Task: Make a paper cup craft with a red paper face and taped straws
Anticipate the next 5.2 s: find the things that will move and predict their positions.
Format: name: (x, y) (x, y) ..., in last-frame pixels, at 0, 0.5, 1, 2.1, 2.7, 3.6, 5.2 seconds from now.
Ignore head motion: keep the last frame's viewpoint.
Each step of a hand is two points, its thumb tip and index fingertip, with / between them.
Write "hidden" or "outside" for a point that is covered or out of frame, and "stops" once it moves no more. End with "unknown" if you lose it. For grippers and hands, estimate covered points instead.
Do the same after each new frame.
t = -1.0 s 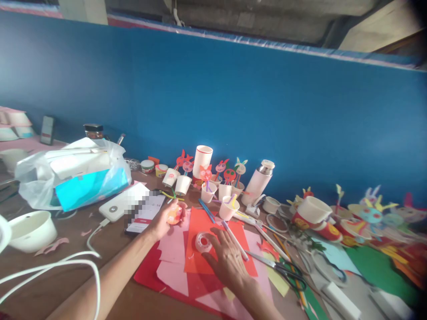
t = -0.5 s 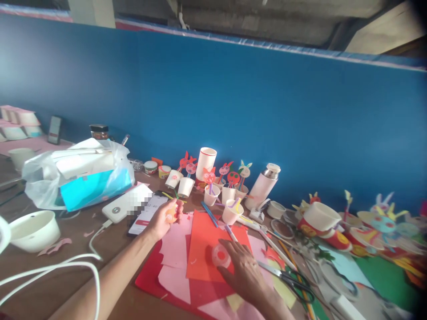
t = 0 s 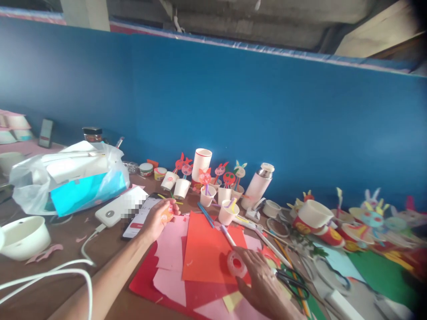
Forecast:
clear tape roll: (237, 263) (222, 267) (215, 267) hidden hidden hidden (228, 270)
round red paper face: (167, 213) hidden hidden hidden hidden hidden (152, 222)
orange paper sheet: (210, 247) (210, 247) (210, 247) (213, 248) (220, 249) (214, 256) (229, 248)
pink paper sheet: (171, 246) (171, 246) (171, 246) (171, 246) (171, 241) (187, 194) (175, 242)
left hand: (172, 202)/(175, 202) (184, 212)/(184, 213) (178, 219)/(183, 219) (175, 221)/(178, 219) (169, 212)/(170, 215) (162, 196)/(161, 195) (164, 209)/(166, 208)
right hand: (247, 276)/(235, 249) (224, 272)/(221, 256) (221, 273)/(219, 266) (217, 264)/(213, 269) (224, 271)/(219, 275) (216, 281)/(213, 293) (206, 308)/(207, 309)

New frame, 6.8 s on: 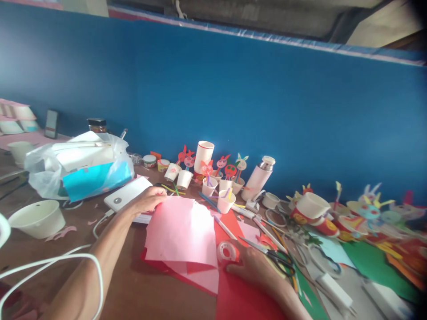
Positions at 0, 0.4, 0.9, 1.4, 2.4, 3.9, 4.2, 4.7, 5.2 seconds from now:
clear tape roll: (227, 252) (246, 245) (211, 236) stops
pink paper sheet: (182, 232) (189, 246) (202, 252) (205, 249) (205, 250) (200, 256) stops
small red paper sheet: (246, 298) (268, 284) (268, 284) (268, 284) (258, 271) (227, 249) (229, 235) (230, 228) (234, 230)
left hand: (167, 200)/(164, 203) (169, 211)/(169, 213) (178, 219)/(178, 220) (189, 213)/(191, 212) (199, 238)/(201, 237) (207, 219)/(200, 223) unknown
right hand: (232, 267)/(228, 241) (246, 252)/(248, 240) (261, 245)/(259, 238) (249, 244)/(244, 232) (246, 233)/(242, 229) (225, 226)/(225, 220) (235, 221)/(237, 225) (244, 213)/(243, 217) (245, 215)/(247, 221)

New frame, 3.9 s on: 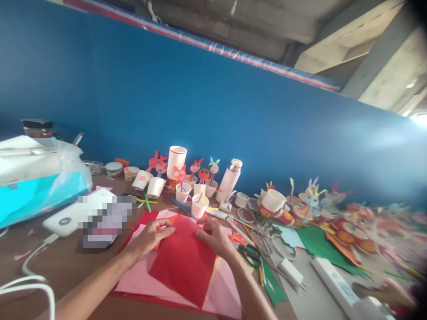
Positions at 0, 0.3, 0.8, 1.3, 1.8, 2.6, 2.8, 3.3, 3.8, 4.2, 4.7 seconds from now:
round red paper face: hidden hidden hidden (154, 231) (159, 236) (156, 240) stops
small red paper sheet: (185, 260) (187, 245) (190, 237) (193, 239) (196, 234) (177, 215) (169, 200) (167, 198) (165, 196) (173, 210) (168, 201)
black-handled scissors: (244, 252) (244, 252) (244, 252) (244, 252) (244, 252) (244, 252) (244, 252) (238, 248) (238, 246) (180, 254) (175, 245)
right hand: (197, 233)/(198, 227) (206, 226)/(210, 230) (215, 217)/(215, 221) (216, 218)/(219, 224) (219, 217)/(219, 222) (223, 214)/(218, 214) (231, 224)/(231, 230) (241, 249)/(238, 249) (234, 241)/(232, 244) (178, 235)/(176, 245) (180, 245)/(172, 240)

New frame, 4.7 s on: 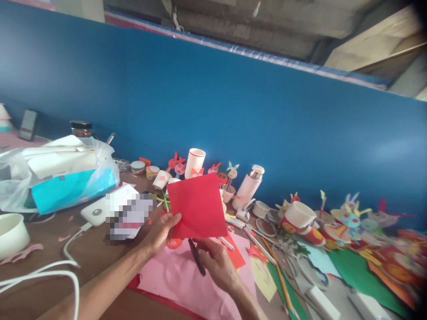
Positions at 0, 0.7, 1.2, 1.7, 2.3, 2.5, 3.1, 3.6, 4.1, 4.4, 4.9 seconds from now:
small red paper sheet: (197, 207) (183, 192) (179, 190) (191, 197) (196, 201) (195, 201) (195, 201) (196, 201) stops
black-handled scissors: (194, 250) (192, 249) (189, 257) (189, 257) (189, 257) stops
left hand: (184, 214)/(189, 215) (172, 203)/(173, 209) (170, 202)/(170, 211) (176, 208)/(176, 219) (181, 211)/(180, 221) stops
right hand: (198, 250)/(190, 243) (195, 260)/(190, 248) (193, 272)/(188, 256) (191, 272)/(187, 256) (191, 269)/(189, 255) (190, 270)/(188, 256) (189, 270)/(186, 256) (190, 270)/(187, 256) (188, 272)/(186, 257) stops

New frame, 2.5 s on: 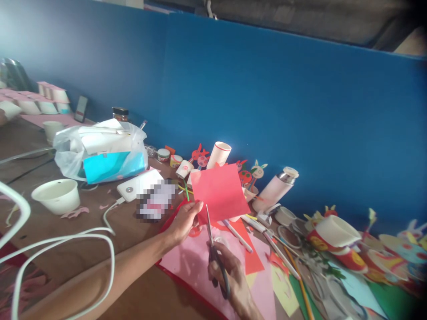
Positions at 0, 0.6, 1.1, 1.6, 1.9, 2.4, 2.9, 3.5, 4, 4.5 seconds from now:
small red paper sheet: (220, 194) (220, 194) (220, 195) (221, 195) (221, 197) (219, 197) (218, 205) stops
left hand: (204, 201)/(201, 212) (204, 201)/(200, 213) (203, 202)/(201, 215) (203, 202)/(200, 215) (204, 203)/(201, 215) (204, 202)/(203, 214) (207, 212)/(206, 214) (206, 219)/(210, 214) stops

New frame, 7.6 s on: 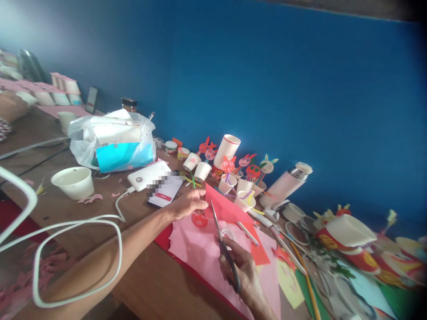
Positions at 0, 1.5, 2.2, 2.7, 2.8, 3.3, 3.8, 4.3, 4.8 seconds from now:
small red paper sheet: (228, 206) (226, 212) (226, 212) (224, 209) (225, 211) (227, 217) (225, 218) (224, 217) (222, 219)
left hand: (210, 207)/(204, 205) (209, 211)/(211, 210) (209, 211)/(213, 209) (214, 207)/(219, 201) (213, 205)/(218, 200) (209, 207)/(218, 204) (208, 209)/(217, 207) (207, 210)/(215, 209) (206, 212)/(212, 212)

